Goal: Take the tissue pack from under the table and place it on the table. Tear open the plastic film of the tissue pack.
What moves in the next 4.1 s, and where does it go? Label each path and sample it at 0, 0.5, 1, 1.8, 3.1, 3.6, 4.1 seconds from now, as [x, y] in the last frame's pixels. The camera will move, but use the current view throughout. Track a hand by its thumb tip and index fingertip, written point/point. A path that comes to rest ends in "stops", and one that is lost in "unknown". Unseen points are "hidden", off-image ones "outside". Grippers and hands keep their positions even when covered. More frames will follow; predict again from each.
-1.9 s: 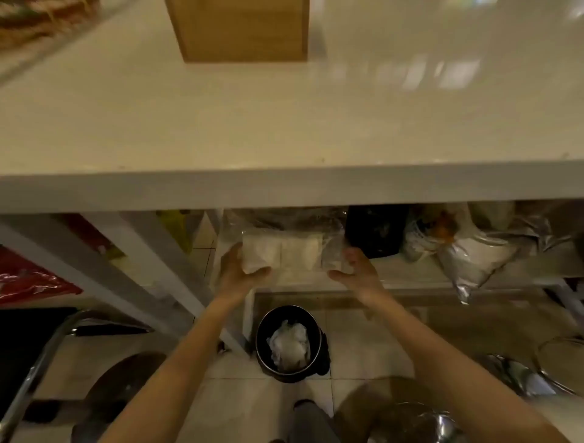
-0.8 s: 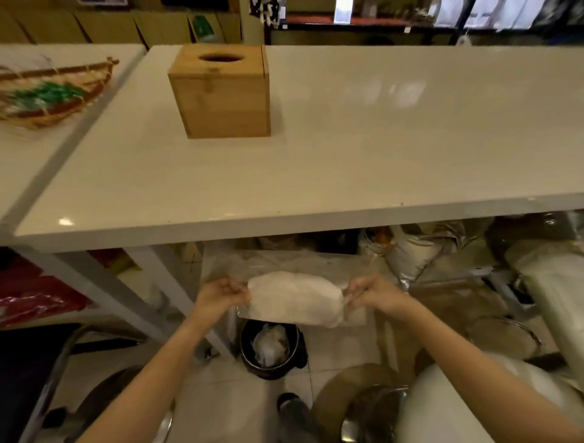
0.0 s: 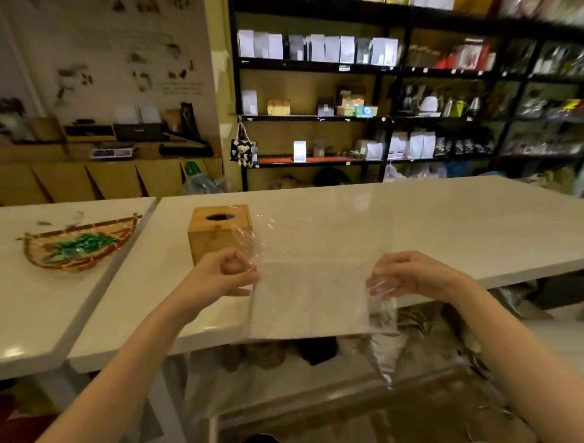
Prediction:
clear plastic tissue pack wrapper: [312, 288] [319, 243] [321, 245] [320, 255] [312, 249] [313, 247] [308, 246]
stack of white tissues: [282, 299] [302, 248] [304, 249] [291, 223] stops
stack of white tissues: [339, 299] [344, 247] [340, 246] [324, 224] stops
left hand: [262, 273]/[259, 268] [280, 225]/[276, 221] [298, 226]/[284, 208] [335, 201]/[343, 223] [287, 218]/[290, 207] [270, 211]/[286, 225] [303, 230]/[310, 240]
right hand: [372, 276]/[369, 278] [358, 226]/[357, 230] [352, 226]/[358, 231] [355, 222]/[358, 221] [295, 222]/[294, 219] [287, 220]/[289, 222] [317, 241]/[321, 244]

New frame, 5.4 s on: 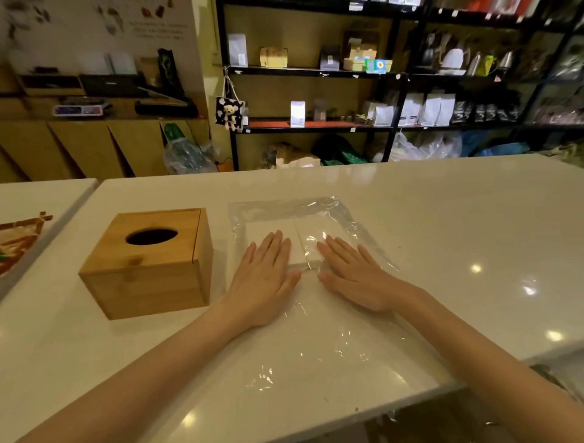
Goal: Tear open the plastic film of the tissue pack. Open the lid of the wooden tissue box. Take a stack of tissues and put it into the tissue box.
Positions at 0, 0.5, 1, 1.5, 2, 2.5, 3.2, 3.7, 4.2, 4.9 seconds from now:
clear plastic tissue pack wrapper: [315, 292] [315, 292] [315, 292] [315, 292] [315, 292] [315, 292] [315, 292] [323, 279] [321, 275] [332, 284]
stack of white tissues: [272, 242] [272, 242] [272, 242] [272, 242] [272, 242] [272, 242] [272, 242] [272, 242] [272, 242] [296, 262]
wooden tissue box lid with oval hole: [150, 237] [150, 237] [150, 237] [146, 207] [160, 189] [155, 187] stops
left hand: [299, 267]/[288, 233] [154, 246]/[152, 181] [134, 270]/[127, 207] [116, 197]/[131, 204] [121, 189]/[134, 205] [164, 154]/[168, 141] [313, 313]/[330, 287] [348, 276]/[361, 254] [308, 243]/[321, 223] [264, 223]/[269, 229]
right hand: [318, 274]/[317, 240] [190, 257]/[197, 194] [157, 263]/[167, 209] [149, 188]/[185, 223] [187, 180]/[190, 200] [242, 176]/[230, 180] [344, 265]/[334, 244] [376, 311]/[346, 318] [303, 297]/[300, 277] [290, 314]/[283, 269]

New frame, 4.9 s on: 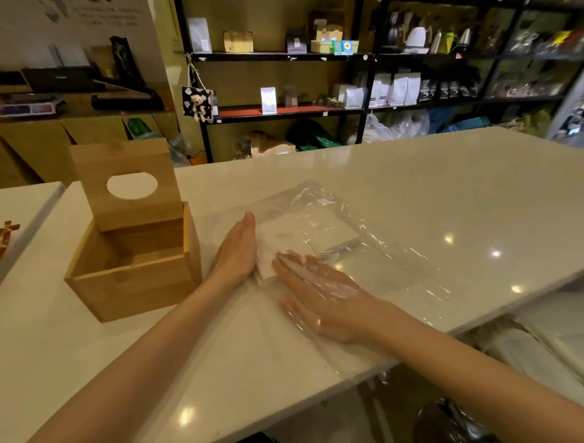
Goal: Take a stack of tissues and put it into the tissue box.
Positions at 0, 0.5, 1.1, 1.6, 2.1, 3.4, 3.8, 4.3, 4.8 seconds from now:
clear plastic tissue pack wrapper: [319, 265] [324, 264] [307, 266] [308, 260] [267, 231] stops
stack of white tissues: [285, 245] [302, 280] [361, 348] [424, 313] [315, 189] [128, 225] [137, 237] [147, 241] [153, 252]
left hand: [248, 211]/[254, 217] [250, 214]/[253, 222] [258, 226]/[253, 217] [271, 237]/[270, 228] [249, 208]/[274, 239] [90, 198]/[94, 205] [102, 209]/[103, 213] [120, 218]/[114, 222] [125, 242]/[118, 244]
right hand: [284, 295]/[273, 253] [319, 344]/[301, 294] [382, 388]/[376, 366] [448, 280]/[446, 265] [329, 159]/[324, 155] [156, 200]/[154, 203] [160, 207]/[163, 208] [164, 214]/[163, 208] [174, 220]/[171, 221]

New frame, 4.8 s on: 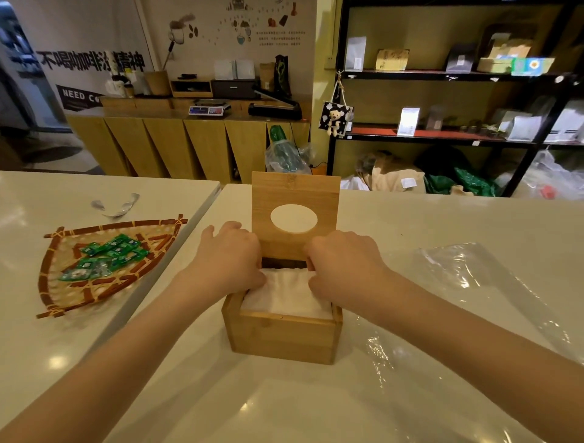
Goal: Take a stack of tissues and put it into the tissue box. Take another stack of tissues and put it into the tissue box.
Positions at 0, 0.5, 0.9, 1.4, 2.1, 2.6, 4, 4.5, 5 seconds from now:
clear plastic tissue pack wrapper: [461, 338] [461, 338] [461, 338] [461, 338] [461, 338] [461, 338] [450, 376] [450, 383] [444, 359]
stack of white tissues: [504, 344] [504, 344] [504, 344] [504, 344] [504, 344] [504, 344] [510, 328] [555, 396] outside
left hand: [264, 272]/[257, 269] [262, 302]/[264, 271] [241, 294]/[258, 274] [240, 296]/[254, 273] [286, 287]/[271, 267] outside/[583, 395] [457, 286]/[455, 272] [464, 280]/[470, 300] [456, 307]/[463, 291]
right hand: [318, 267]/[317, 269] [323, 281]/[322, 282] [324, 295]/[330, 294] [327, 298]/[330, 303] [325, 261]/[311, 267] [581, 375]/[549, 364] [484, 366]/[478, 317] outside/[516, 370] outside

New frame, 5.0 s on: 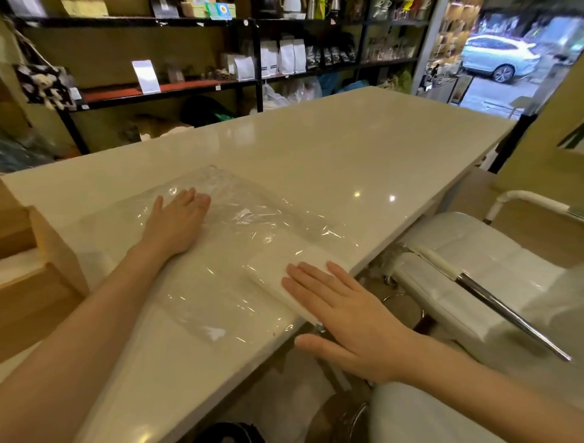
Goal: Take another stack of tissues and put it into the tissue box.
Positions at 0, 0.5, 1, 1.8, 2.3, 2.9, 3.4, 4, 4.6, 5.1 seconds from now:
stack of white tissues: [294, 272] [332, 281] [262, 166] [57, 206] outside outside outside outside outside outside
left hand: [195, 207]/[201, 195] [206, 198]/[206, 197] [183, 165]/[225, 219] [11, 201]/[43, 199] outside outside outside outside outside outside
right hand: [289, 336]/[278, 273] [341, 297]/[327, 260] [281, 155]/[271, 120] [145, 204]/[121, 194] outside outside/[1, 209] outside/[13, 231] [16, 235]/[35, 229] outside/[1, 242] [42, 267]/[51, 244]

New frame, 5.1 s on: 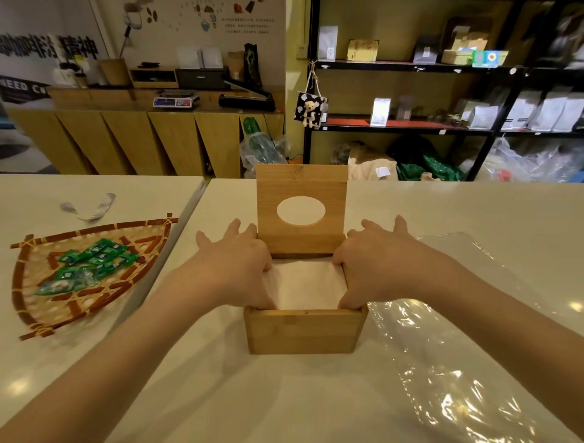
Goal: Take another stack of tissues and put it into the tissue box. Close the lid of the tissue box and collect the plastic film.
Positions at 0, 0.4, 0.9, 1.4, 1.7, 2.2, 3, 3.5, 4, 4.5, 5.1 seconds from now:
clear plastic tissue pack wrapper: [461, 338] [461, 338] [461, 338] [461, 338] [461, 338] [461, 338] [461, 338] [461, 338] [476, 356] [505, 357] [516, 321]
wooden tissue box lid with oval hole: [301, 210] [301, 210] [301, 210] [301, 210] [302, 209] [308, 230] [303, 268] stops
left hand: [278, 306]/[269, 274] [265, 302]/[263, 276] [306, 304]/[300, 262] [290, 236]/[281, 215] [283, 204]/[287, 149] [292, 230]/[292, 204] [408, 346]/[412, 301] [473, 375]/[405, 299] [429, 347]/[420, 283] [441, 285]/[433, 240] [507, 220]/[500, 215]
right hand: [342, 298]/[346, 275] [339, 302]/[341, 271] [299, 287]/[298, 255] [329, 219]/[337, 214] [324, 196]/[322, 140] [346, 225]/[333, 212] [419, 309]/[402, 262] [549, 329]/[565, 332] [560, 319]/[561, 298] outside outside

